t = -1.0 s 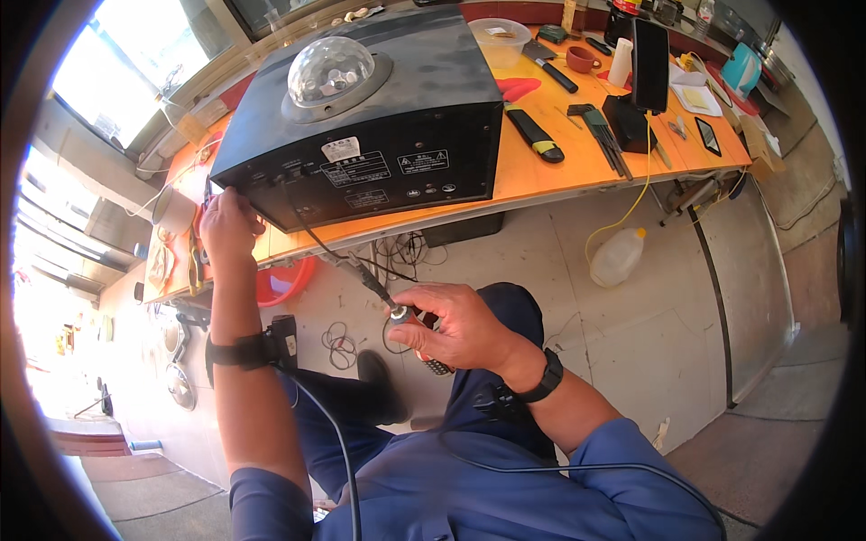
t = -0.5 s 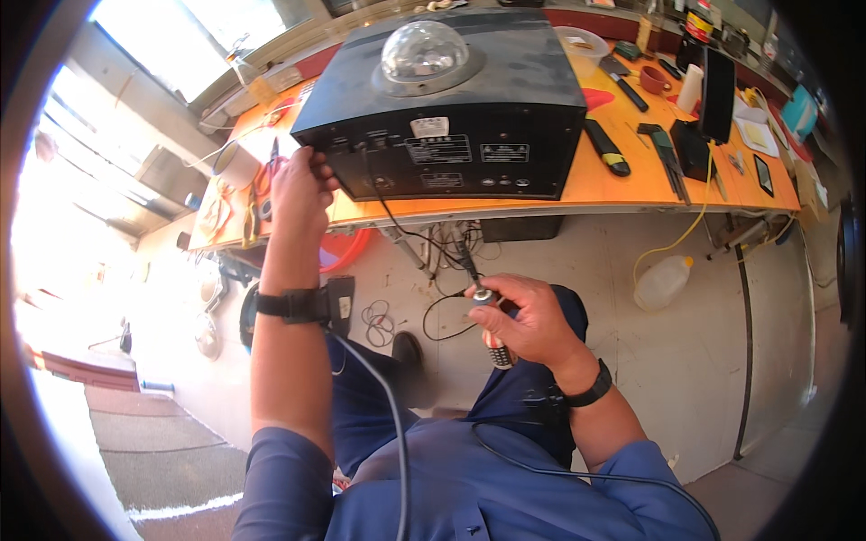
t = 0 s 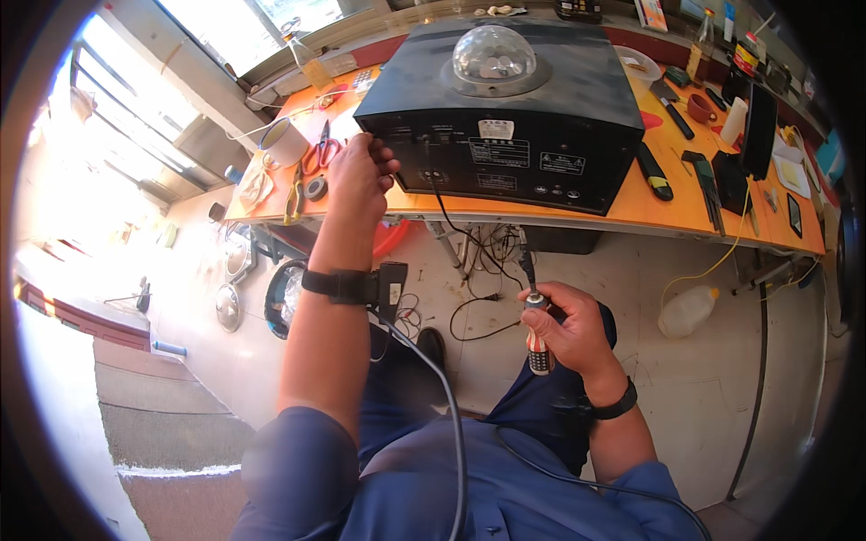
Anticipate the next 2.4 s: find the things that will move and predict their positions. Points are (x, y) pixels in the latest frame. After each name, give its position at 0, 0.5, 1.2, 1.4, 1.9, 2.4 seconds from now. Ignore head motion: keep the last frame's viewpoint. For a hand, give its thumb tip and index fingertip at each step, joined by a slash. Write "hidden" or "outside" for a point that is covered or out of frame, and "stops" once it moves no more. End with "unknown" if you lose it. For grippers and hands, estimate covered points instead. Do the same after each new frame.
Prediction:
screwdriver with patterned handle: (536, 307) (542, 310) (569, 316) (589, 332) (592, 346) (536, 325)
left hand: (367, 134)/(377, 142) (368, 237)/(372, 241) (338, 266)/(343, 270) (323, 292)/(328, 292) (339, 307)/(338, 307) (359, 329)/(356, 328)
right hand: (523, 314)/(522, 301) (531, 313)/(531, 302) (565, 309)/(558, 303) (592, 303)/(575, 300) (580, 331)/(573, 335) (523, 335)/(531, 335)

